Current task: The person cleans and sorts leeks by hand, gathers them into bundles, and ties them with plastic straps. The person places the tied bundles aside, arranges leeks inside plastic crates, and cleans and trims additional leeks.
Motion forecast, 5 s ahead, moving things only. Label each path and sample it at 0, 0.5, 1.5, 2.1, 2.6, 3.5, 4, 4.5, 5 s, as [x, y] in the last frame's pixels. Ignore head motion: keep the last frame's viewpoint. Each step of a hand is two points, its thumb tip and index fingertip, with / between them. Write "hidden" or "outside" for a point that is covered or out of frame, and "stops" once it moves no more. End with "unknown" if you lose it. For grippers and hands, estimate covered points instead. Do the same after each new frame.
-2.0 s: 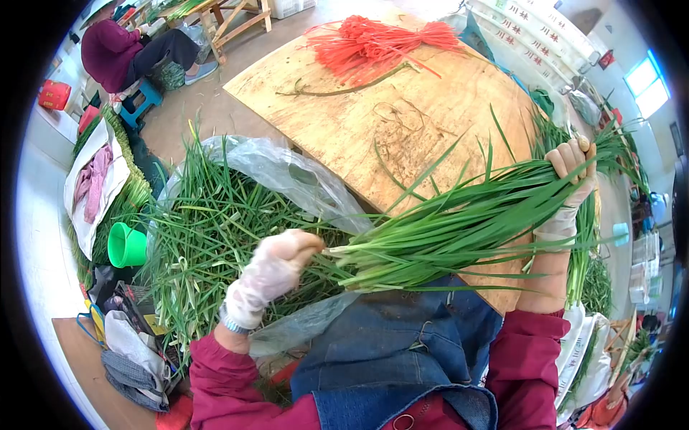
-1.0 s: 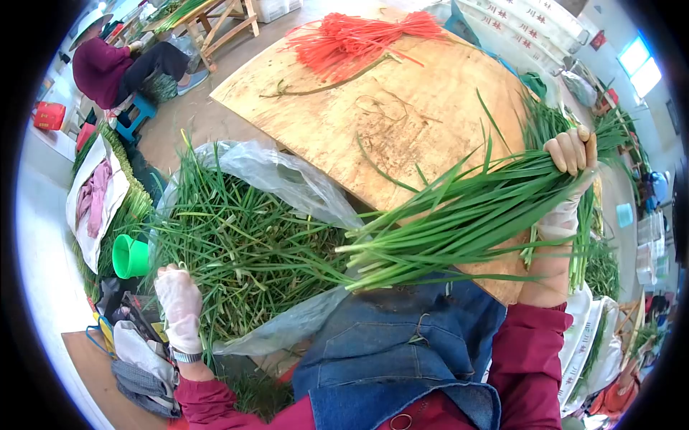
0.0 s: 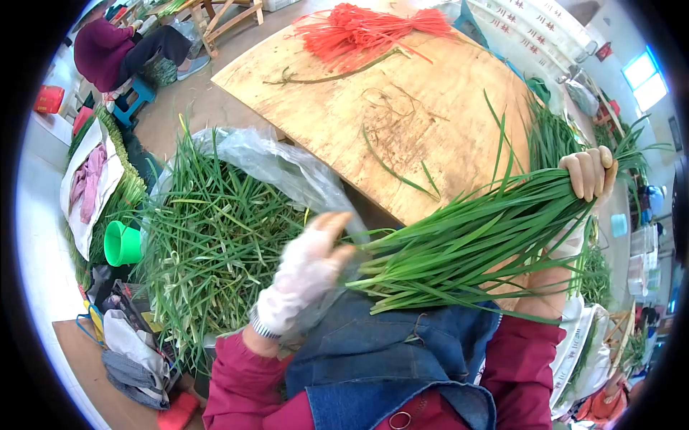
bunch of untrimmed leeks: [479, 231] [479, 231] [485, 230] [458, 221] [449, 207] [437, 186] [429, 189] [421, 174] [432, 158]
left hand: [348, 247]/[344, 217] [259, 245]/[252, 222] [387, 259]/[391, 253] [339, 284]/[334, 277] unknown
right hand: [616, 160]/[610, 165] [609, 157]/[604, 161] [609, 152]/[603, 157] [555, 135]/[550, 138] [543, 139]/[539, 140] [522, 118]/[517, 125] [516, 129]/[518, 132] [492, 99]/[497, 100] [617, 193]/[600, 186]

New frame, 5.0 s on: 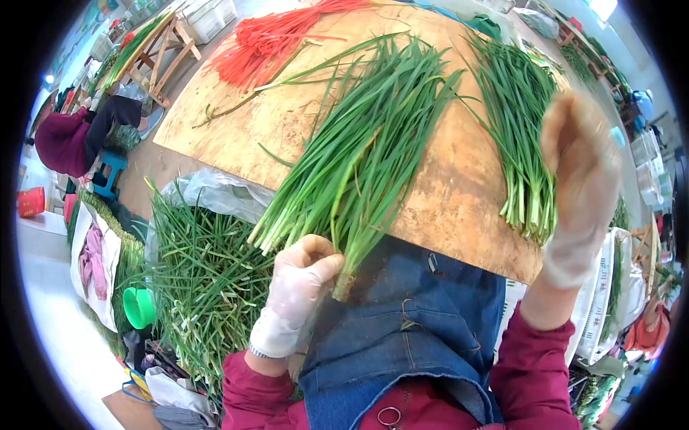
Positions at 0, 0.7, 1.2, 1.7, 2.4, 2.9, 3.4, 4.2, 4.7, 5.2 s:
bunch of cleaned leeks: hidden hidden hidden [402, 206] [432, 209] [453, 208] [452, 213] [462, 206] [446, 207] [438, 205]
left hand: [341, 258]/[337, 259] [349, 256]/[344, 259] [314, 244]/[306, 244] [322, 259]/[326, 237] [367, 107]/[373, 108] [210, 257]/[193, 247] [378, 28]/[382, 23] [387, 263]/[384, 266] [283, 329]/[280, 321] [362, 269]/[352, 263]
right hand: [582, 107]/[555, 105] [382, 260]/[379, 258] [391, 276]/[396, 286] [377, 263]/[374, 270] [416, 293]/[413, 287] [444, 296]/[438, 285] [448, 299]/[438, 291] [452, 273]/[436, 272] [430, 277]/[421, 272] [417, 271]/[408, 270]

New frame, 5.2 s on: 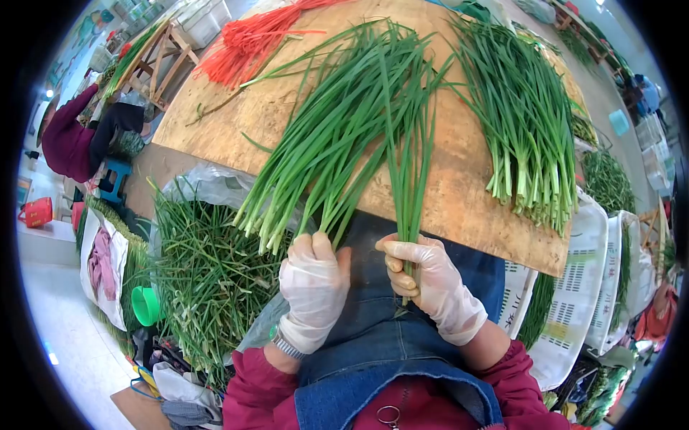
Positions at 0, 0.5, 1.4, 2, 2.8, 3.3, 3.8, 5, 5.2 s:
bunch of cleaned leeks: [409, 177] [382, 172] [392, 174] [406, 173] [419, 160] [373, 153] [374, 155] [379, 155] [382, 155]
left hand: [338, 247]/[325, 239] [184, 305]/[182, 295] [343, 264]/[346, 259] [352, 247]/[343, 229] [230, 281]/[238, 271] [261, 231]/[250, 220] [338, 255]/[334, 249] [175, 298]/[167, 290] [240, 238]/[228, 222]
right hand: [390, 246]/[383, 246] [351, 230]/[351, 229] [371, 241]/[362, 241] [387, 247]/[380, 247] [407, 222]/[370, 229] [342, 218]/[328, 218] [347, 229]/[346, 226] [359, 211]/[348, 211] [364, 213]/[351, 211]

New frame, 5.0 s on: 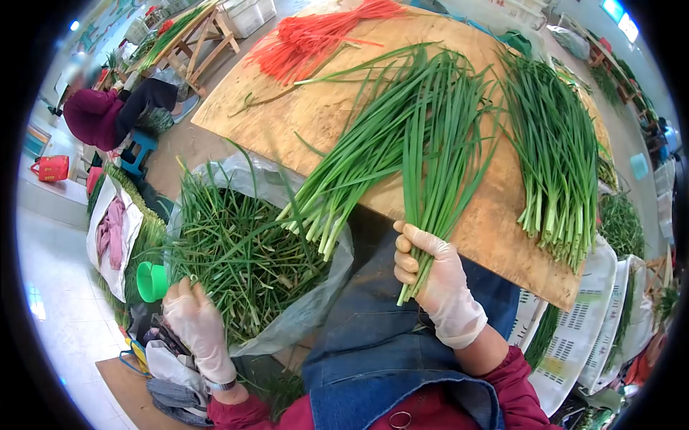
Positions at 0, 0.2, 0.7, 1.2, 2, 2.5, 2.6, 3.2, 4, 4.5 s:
bunch of cleaned leeks: [436, 177] [439, 178] [432, 179] [452, 176] [427, 179] [432, 178] [439, 179] [417, 184] [433, 175] [419, 170]
left hand: [199, 284]/[192, 275] [287, 236]/[278, 218] [351, 284]/[359, 264] [343, 268]/[338, 257] [373, 257]/[359, 240] [377, 274]/[375, 269] [320, 277]/[324, 272] [354, 288]/[355, 277] [237, 289]/[237, 285] [332, 264]/[328, 261]
right hand: [411, 228]/[399, 226] [416, 230]/[402, 226] [396, 236]/[388, 230] [438, 231]/[420, 225] [386, 237]/[383, 230] [395, 235]/[392, 224] [397, 234]/[395, 224] [372, 240]/[371, 228] [377, 232]/[377, 219] [371, 224]/[371, 222]

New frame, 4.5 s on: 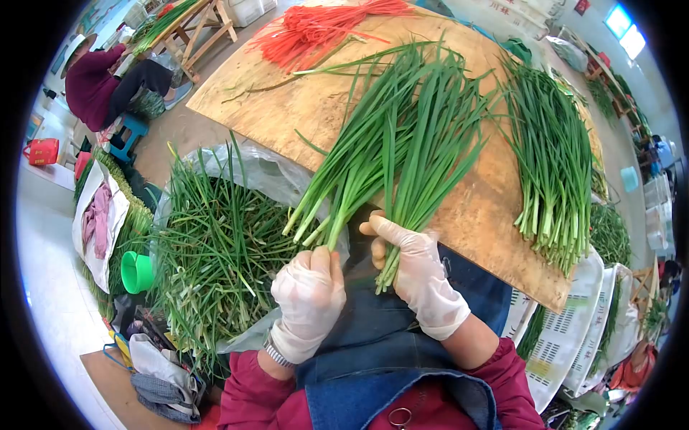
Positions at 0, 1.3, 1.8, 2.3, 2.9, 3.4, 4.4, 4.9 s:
bunch of untrimmed leeks: [361, 140] [361, 140] [361, 140] [361, 140] [356, 146] [345, 144] [332, 142] [332, 142]
bunch of cleaned leeks: [427, 167] [425, 176] [424, 177] [426, 177] [419, 175] [425, 175] [418, 179] [435, 169]
left hand: [334, 260]/[330, 256] [354, 241]/[363, 251] [363, 236]/[367, 246] [271, 262]/[284, 264] [335, 231]/[331, 225] [322, 218]/[326, 219] [299, 245]/[306, 240] [358, 249]/[355, 244]
right hand: [376, 219]/[375, 218] [391, 228]/[390, 233] [389, 232]/[388, 237] [402, 233]/[397, 231] [401, 216]/[381, 219] [386, 225]/[378, 227] [388, 238]/[378, 231] [409, 227]/[395, 222]

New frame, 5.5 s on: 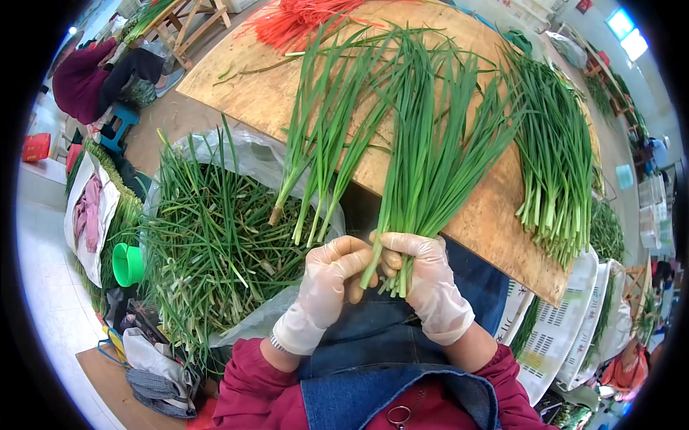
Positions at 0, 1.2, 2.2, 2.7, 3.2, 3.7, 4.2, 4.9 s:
left hand: [368, 250]/[373, 254] [346, 232]/[344, 240] [379, 270]/[375, 254] [381, 244]/[387, 249] [389, 251]/[386, 253] [381, 247]/[382, 257] [390, 253]/[392, 263] [361, 266]/[354, 266]
right hand: [384, 233]/[379, 234] [392, 231]/[389, 232] [389, 232]/[387, 235] [394, 232]/[385, 231] [393, 236]/[392, 239] stops

